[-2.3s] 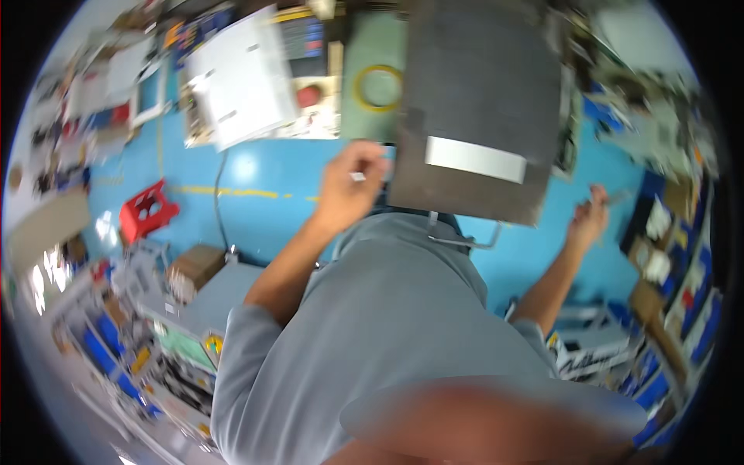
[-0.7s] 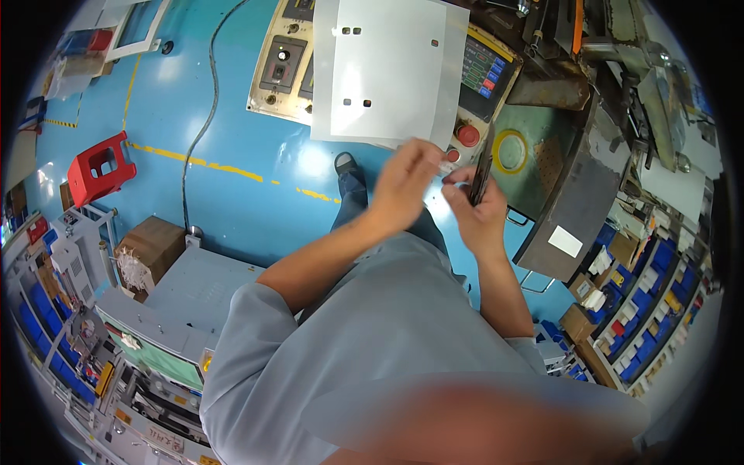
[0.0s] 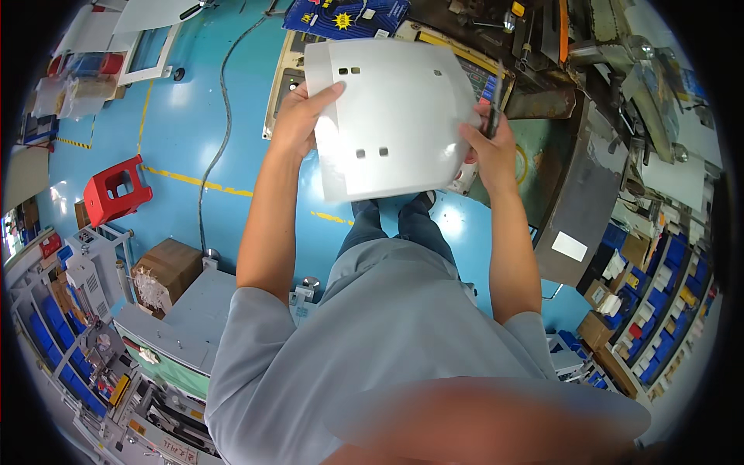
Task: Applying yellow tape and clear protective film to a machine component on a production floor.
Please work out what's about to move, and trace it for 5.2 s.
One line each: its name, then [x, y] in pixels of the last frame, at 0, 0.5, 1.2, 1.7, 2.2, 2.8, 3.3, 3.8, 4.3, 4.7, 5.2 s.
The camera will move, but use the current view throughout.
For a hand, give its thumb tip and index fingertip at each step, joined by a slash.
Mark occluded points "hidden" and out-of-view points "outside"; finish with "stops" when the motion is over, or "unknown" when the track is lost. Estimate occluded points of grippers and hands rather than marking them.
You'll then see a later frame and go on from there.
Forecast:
white glossy sheet with square holes: [392, 116] [412, 156] [441, 181] [429, 211] [451, 149] [469, 145] [408, 121] [356, 74] [378, 88] stops
black utility knife: [495, 107] [556, 181] [615, 189] [605, 208] [596, 206] [610, 246] [601, 204] [561, 274] [568, 300] [590, 290] [603, 251]
yellow tape roll: [520, 165] [520, 165] [520, 165] [520, 165] [520, 165] [520, 165] [520, 165] [520, 165] [520, 165] [512, 167] [573, 243]
left hand: [339, 89]/[339, 83] [318, 131]/[354, 112] [306, 174]/[354, 115] [285, 166]/[340, 143] [311, 120]/[341, 98] [300, 100]/[327, 74] [290, 55]/[306, 42] [287, 33]/[284, 31] [489, 182]/[496, 173] [491, 182]/[496, 177] [545, 265]/[546, 253]
right hand: [463, 128]/[474, 116] [515, 213]/[522, 183] [562, 202]/[574, 190] [553, 222]/[562, 214] [543, 211]/[552, 200] [550, 234]/[568, 229] [555, 203]/[557, 198] [542, 265]/[540, 262] [550, 296]/[549, 291] [574, 289]/[572, 283] [573, 269]/[578, 261]

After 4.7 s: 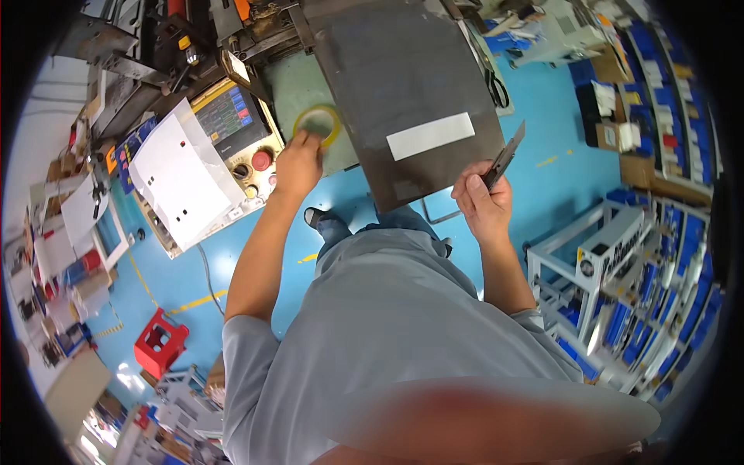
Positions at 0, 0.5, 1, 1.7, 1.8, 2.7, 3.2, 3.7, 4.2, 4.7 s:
black utility knife: [502, 159] [405, 114] [341, 147] [329, 184] [326, 192] [315, 187] [316, 202] [318, 217] [319, 209] [447, 198]
yellow tape roll: [316, 126] [313, 164] [303, 220] [290, 228] [291, 224] [278, 211] [283, 222] [284, 235] [290, 238] [392, 221]
left hand: [319, 152]/[319, 144] [329, 207]/[321, 194] [295, 263]/[296, 250] [283, 243]/[294, 244] [282, 232]/[292, 241] [267, 219]/[277, 222] [291, 226]/[296, 231] [287, 236]/[299, 223] [301, 233]/[304, 217] [398, 223]/[393, 184]
right hand: [473, 177]/[467, 172] [380, 175]/[376, 160] [323, 189]/[318, 171] [321, 220]/[318, 206] [319, 225]/[314, 210] [304, 225]/[299, 209] [308, 229]/[300, 215] [311, 238]/[305, 227] [311, 228]/[312, 216] [423, 227]/[413, 196]

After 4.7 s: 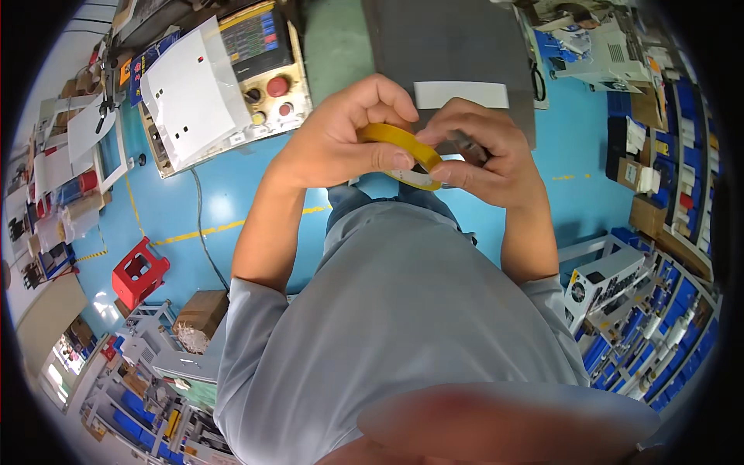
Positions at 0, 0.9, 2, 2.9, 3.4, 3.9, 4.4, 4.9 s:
black utility knife: [467, 146] [549, 164] [567, 75] [602, 60] [602, 54] [607, 59] [598, 54] [516, 9]
yellow tape roll: [401, 156] [512, 166] [557, 103] [576, 65] [580, 63] [583, 72] [575, 73] [510, 69]
clear protective film: hidden hidden hidden [457, 25] [436, 6] [465, 14] [470, 28] [470, 9]
left hand: [407, 161]/[410, 118] [521, 165]/[516, 141] [565, 92]/[551, 68] [521, 75]/[517, 68] [517, 45]/[509, 36] [521, 77]/[518, 66] [518, 86]/[525, 76] [481, 53]/[450, 28]
right hand: [434, 174]/[430, 137] [532, 176]/[533, 156] [570, 91]/[562, 73] [597, 64]/[598, 63] [598, 58]/[595, 58] [601, 65]/[599, 67] [593, 63]/[591, 65] [523, 40]/[517, 42]

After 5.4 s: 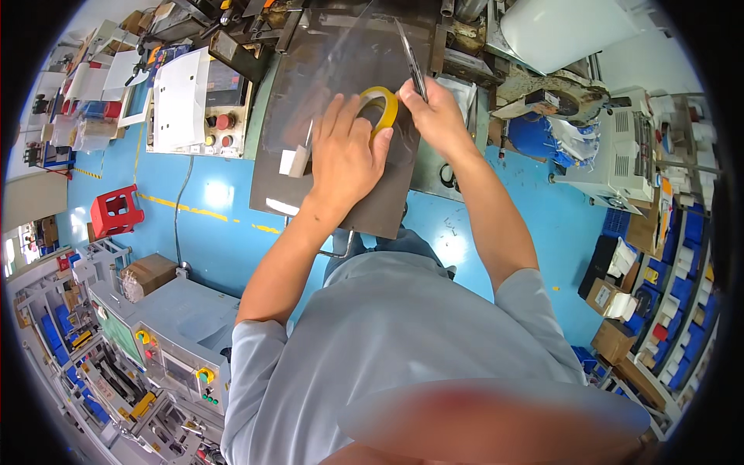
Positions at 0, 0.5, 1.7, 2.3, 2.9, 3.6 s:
black utility knife: [413, 63] [413, 33] hidden hidden hidden hidden
yellow tape roll: [374, 114] [373, 140] [378, 169] [380, 168] [375, 169] [376, 178]
clear protective film: [337, 76] [338, 84] [350, 103] [348, 110] [345, 106] [343, 105]
left hand: [386, 130]/[367, 127] [379, 130]/[378, 146] [391, 133]/[398, 156] [393, 136]/[391, 153] [387, 132]/[390, 142] [381, 141]/[391, 155]
right hand: [406, 88]/[405, 93] [412, 37]/[422, 39] [409, 42]/[418, 34] [404, 63]/[423, 38] [396, 89]/[413, 54] [390, 126]/[412, 89]

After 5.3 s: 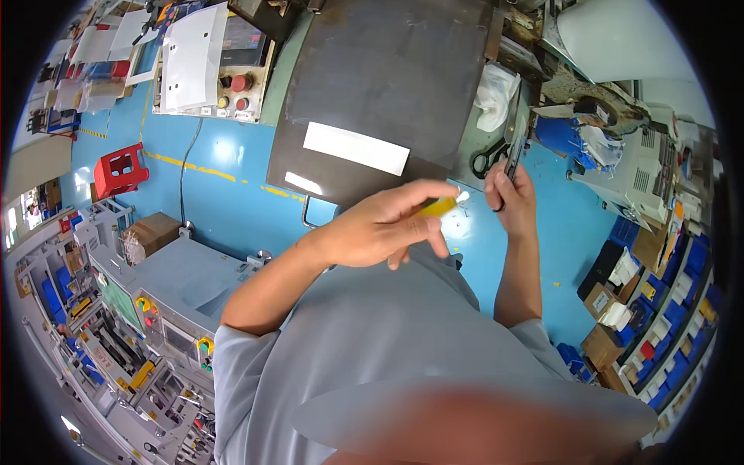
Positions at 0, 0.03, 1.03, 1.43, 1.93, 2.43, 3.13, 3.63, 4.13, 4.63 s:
black utility knife: [515, 155] [510, 156] [386, 171] [491, 170] [475, 65] [385, 79] hidden hidden hidden outside
yellow tape roll: [431, 212] [424, 206] [324, 158] [430, 148] [395, 47] [314, 41] hidden hidden hidden hidden
left hand: [438, 217]/[451, 194] [430, 213]/[444, 185] [303, 200]/[309, 174] [301, 134]/[312, 124] [229, 0]/[248, 8] unknown
right hand: [497, 167]/[495, 170] [494, 173]/[491, 175] [332, 195]/[353, 166] [434, 181]/[457, 157] [412, 88]/[428, 52] [302, 93]/[349, 49] unknown

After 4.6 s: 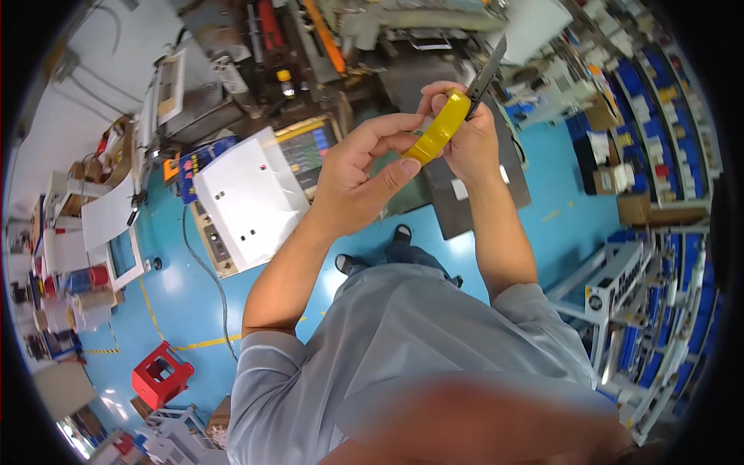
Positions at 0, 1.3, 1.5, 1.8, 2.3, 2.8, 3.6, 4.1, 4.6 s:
black utility knife: [484, 79] [494, 168] [498, 149] [508, 157] [485, 174] [432, 214] [389, 219] [432, 193] [492, 194]
wider yellow tape roll: [438, 129] [490, 192] [493, 186] [500, 194] [462, 208] [405, 244] [358, 244] [390, 239] [455, 236]
left hand: [411, 163]/[409, 117] [495, 189]/[498, 190] [498, 203]/[503, 190] [497, 222]/[510, 208] [450, 223]/[463, 225] [388, 251]/[394, 258] [337, 242]/[341, 245] [385, 243]/[389, 238] [456, 241]/[451, 239]
right hand: [436, 98]/[424, 88] [490, 170]/[479, 156] [482, 169]/[472, 160] [482, 176]/[474, 165] [464, 201]/[452, 185] [421, 248]/[419, 242] [377, 245]/[377, 239] [411, 234]/[406, 224] [473, 230]/[469, 223]

